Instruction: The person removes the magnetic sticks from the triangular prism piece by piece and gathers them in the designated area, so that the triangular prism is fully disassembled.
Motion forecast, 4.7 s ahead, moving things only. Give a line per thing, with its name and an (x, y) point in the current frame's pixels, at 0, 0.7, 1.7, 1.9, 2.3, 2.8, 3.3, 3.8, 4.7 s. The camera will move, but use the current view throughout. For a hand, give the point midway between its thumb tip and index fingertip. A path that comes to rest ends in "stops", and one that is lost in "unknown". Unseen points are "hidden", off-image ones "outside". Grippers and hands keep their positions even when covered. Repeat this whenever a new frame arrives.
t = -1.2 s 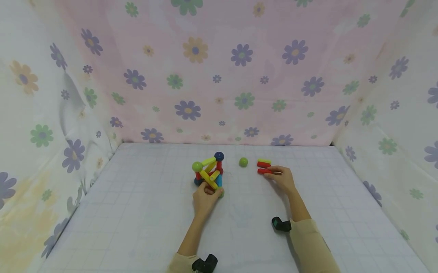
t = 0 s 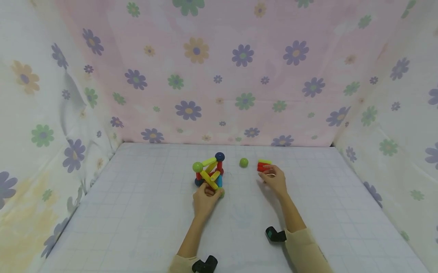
magnetic stick-and-ball structure: (209, 175) (214, 179) (219, 183) stops
long yellow magnetic stick: (215, 176) (220, 180) (231, 179) (235, 178) (238, 178) (240, 175) (250, 171) (282, 164) (288, 168)
long yellow magnetic stick: (209, 180) (212, 182) (221, 186) stops
short lime-green magnetic stick: (209, 162) (213, 167) (217, 168) stops
left hand: (222, 191) (227, 197) (206, 186) (209, 185) (215, 189) stops
right hand: (266, 171) (226, 183) (235, 181) (241, 179) (247, 179) (246, 179) (259, 174) (292, 165) (300, 166)

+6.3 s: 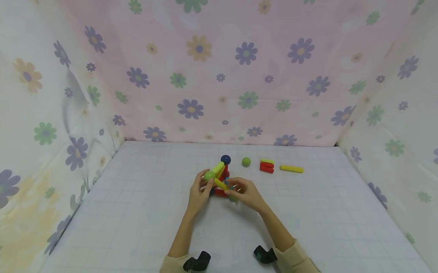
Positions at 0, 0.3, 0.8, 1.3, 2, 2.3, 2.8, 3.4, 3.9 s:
magnetic stick-and-ball structure: (220, 181) (220, 181) (220, 181) (220, 181) (219, 180) (220, 180) (217, 178) (213, 176) (213, 176)
long yellow magnetic stick: (222, 185) (222, 185) (223, 185) (222, 186) (228, 184) (234, 184) (238, 183) (237, 185) (240, 188)
left hand: (216, 175) (216, 175) (215, 176) (215, 176) (215, 177) (217, 184) (211, 185) (230, 192) (230, 192)
right hand: (231, 188) (227, 188) (225, 189) (225, 189) (230, 187) (235, 186) (237, 185) (235, 187) (244, 187)

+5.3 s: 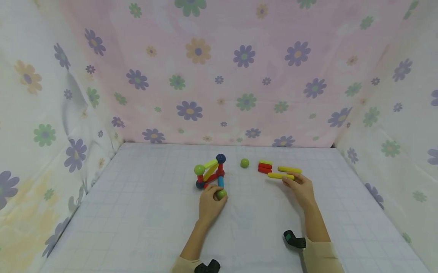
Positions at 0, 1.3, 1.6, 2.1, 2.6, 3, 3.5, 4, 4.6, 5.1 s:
magnetic stick-and-ball structure: (212, 177) (212, 177) (212, 177) (216, 180) (221, 183) (223, 189) (223, 190) (222, 194) stops
dark blue magnetic ball: (220, 159) (220, 159) (220, 159) (226, 163) (233, 167) (236, 173) (235, 174) stops
short lime-green magnetic stick: (211, 164) (211, 164) (211, 164) (214, 167) (221, 170) (223, 176) (223, 175) (220, 179) stops
short red magnetic stick: (220, 167) (220, 167) (220, 167) (225, 171) (232, 176) (234, 182) hidden hidden hidden hidden
left hand: (229, 194) (229, 193) (229, 193) (232, 199) (234, 205) (234, 207) (217, 175) (229, 180) stops
right hand: (290, 176) (305, 175) (305, 175) (272, 170) (242, 174) (236, 174) stops

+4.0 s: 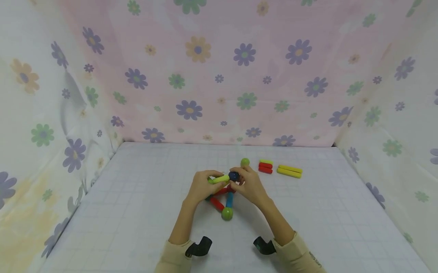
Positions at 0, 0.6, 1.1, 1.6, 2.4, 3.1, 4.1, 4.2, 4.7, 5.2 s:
dark blue magnetic ball: (234, 176) (233, 177) (234, 177) (234, 177) (235, 178) (248, 168) stops
left hand: (229, 180) (231, 180) (232, 180) (233, 181) (231, 180) (230, 180) (215, 184) (214, 185) stops
right hand: (235, 178) (234, 177) (235, 177) (235, 177) (234, 177) (248, 167) (250, 171) (250, 170) (253, 171) (236, 175)

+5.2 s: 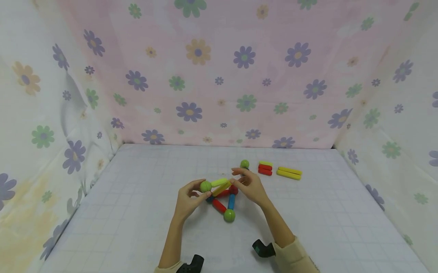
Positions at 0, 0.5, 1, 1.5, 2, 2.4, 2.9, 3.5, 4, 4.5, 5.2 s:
short lime-green magnetic stick: (219, 182) (219, 183) (219, 186) (218, 188) (222, 182) (233, 177) (265, 174) stops
right hand: (236, 177) (225, 183) (224, 187) (223, 192) (227, 186) (239, 179) (271, 176) (276, 179) (274, 177) (276, 178) (240, 178)

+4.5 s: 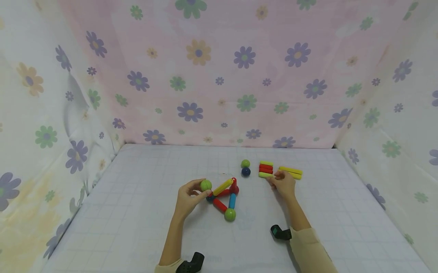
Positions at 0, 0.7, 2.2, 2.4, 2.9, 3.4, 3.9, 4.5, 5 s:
magnetic stick-and-ball structure: (223, 196) (223, 196) (211, 190) (208, 187) (204, 183) stops
short red magnetic stick: (234, 182) (234, 183) (237, 184) (235, 184) (231, 189) (230, 189) (234, 184) (251, 181) (266, 181)
left hand: (212, 187) (213, 188) (204, 190) (205, 188) (220, 189) (224, 190) stops
right hand: (276, 177) (241, 177) (240, 186) (238, 186) (233, 191) (235, 190) (238, 187) (259, 182) (273, 181)

